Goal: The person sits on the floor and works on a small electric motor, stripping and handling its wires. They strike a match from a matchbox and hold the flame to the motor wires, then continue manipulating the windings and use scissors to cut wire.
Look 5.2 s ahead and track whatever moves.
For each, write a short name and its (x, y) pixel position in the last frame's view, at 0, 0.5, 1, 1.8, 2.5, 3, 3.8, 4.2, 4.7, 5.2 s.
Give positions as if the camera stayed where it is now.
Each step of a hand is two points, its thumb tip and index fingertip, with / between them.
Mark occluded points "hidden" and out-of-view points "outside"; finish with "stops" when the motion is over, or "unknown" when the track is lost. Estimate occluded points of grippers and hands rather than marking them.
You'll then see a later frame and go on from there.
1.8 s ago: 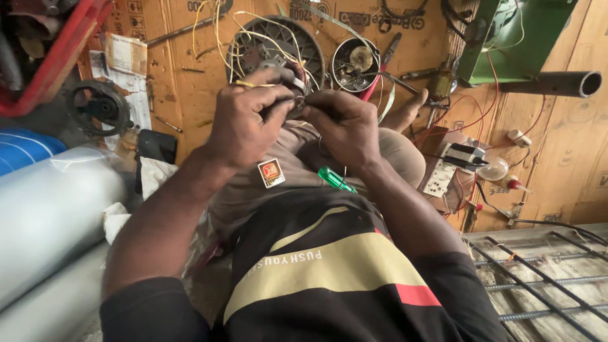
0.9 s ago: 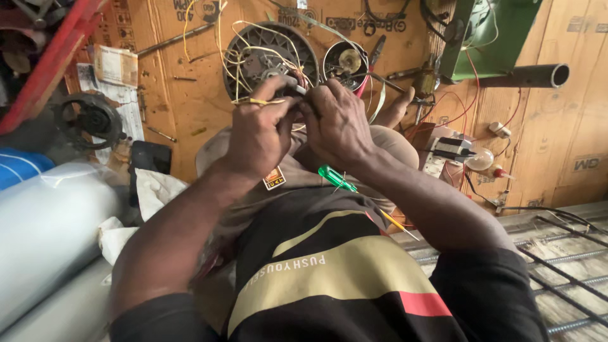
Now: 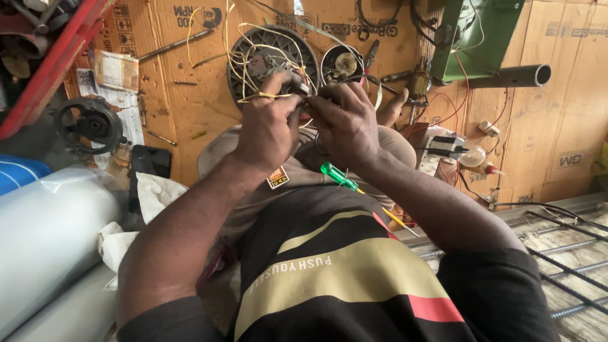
right hand: (313, 112)/(308, 96) (312, 87)/(309, 103) (311, 109)/(304, 91) (305, 103)/(297, 90) (311, 106)/(310, 86) (312, 92)/(302, 97) (316, 95)/(311, 75) (308, 85)/(299, 89) (304, 88)/(298, 99) (308, 107)/(311, 88)

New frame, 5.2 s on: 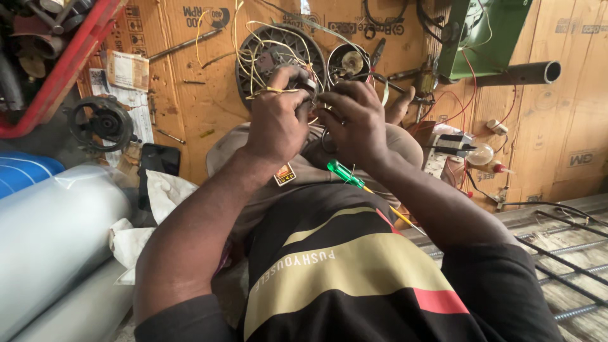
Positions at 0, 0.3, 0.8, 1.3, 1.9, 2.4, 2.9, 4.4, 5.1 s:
small electric motor with yellow wires: (303, 89) (303, 90) (303, 89) (278, 91) (260, 90) (259, 86) (252, 82) (222, 68) (218, 72)
left hand: (308, 101)/(316, 90) (308, 104)/(314, 95) (306, 103)/(313, 93) (278, 106)/(285, 91) (262, 100)/(265, 90) (258, 99)/(264, 86) (256, 94)/(260, 84) (231, 82)/(218, 75) (231, 87)/(219, 89)
right hand: (315, 104)/(318, 86) (306, 95)/(303, 93) (315, 101)/(317, 93) (294, 112)/(291, 89) (264, 82)/(257, 94) (266, 96)/(270, 88) (260, 84)/(262, 92) (234, 94)/(246, 55) (230, 98)/(243, 57)

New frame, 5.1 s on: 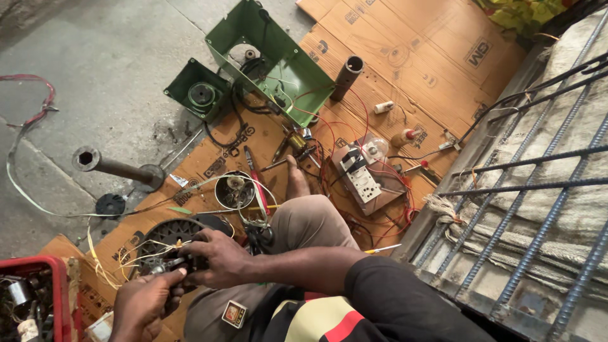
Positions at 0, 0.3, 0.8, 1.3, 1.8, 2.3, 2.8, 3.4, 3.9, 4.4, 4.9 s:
small electric motor with yellow wires: (166, 269) (168, 270) (183, 260) (188, 262) (174, 258) (180, 254) (173, 259) (169, 267) (172, 262) (175, 263) (187, 255)
left hand: (188, 264)/(182, 273) (191, 265)/(183, 274) (204, 260)/(199, 262) (221, 265)/(209, 258) (195, 241)/(180, 236) (210, 241)/(198, 224) (201, 253)/(182, 245) (203, 266)/(168, 252) (203, 268)/(163, 248) (188, 284)/(167, 240) (190, 281)/(169, 233)
right hand: (183, 281)/(170, 248) (184, 283)/(169, 250) (196, 268)/(182, 237) (209, 262)/(197, 230) (196, 273)/(190, 248) (212, 271)/(208, 253) (176, 244)/(177, 239) (172, 254)/(169, 244) (190, 251)/(190, 240) (204, 269)/(210, 247) (203, 268)/(201, 247)

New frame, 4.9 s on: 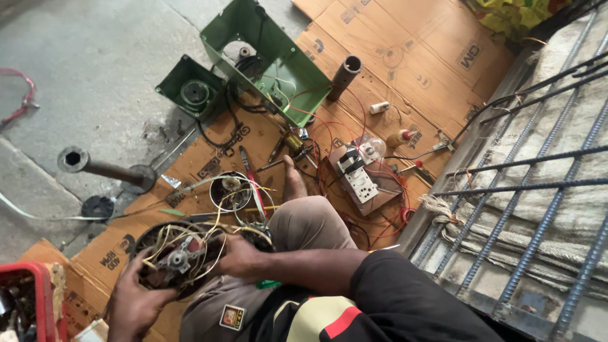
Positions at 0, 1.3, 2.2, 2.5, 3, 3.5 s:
small electric motor with yellow wires: (181, 258) (201, 254) (192, 259) stops
left hand: (182, 285)/(160, 235) (202, 275)/(179, 232) (165, 309)/(124, 274) (144, 304)/(126, 296) (170, 274)/(163, 267) (191, 249)/(185, 247)
right hand: (197, 272)/(194, 250) (236, 260)/(224, 250) (317, 274)/(307, 271) (299, 185)/(297, 180) (293, 184)/(291, 179) (287, 188)/(285, 180)

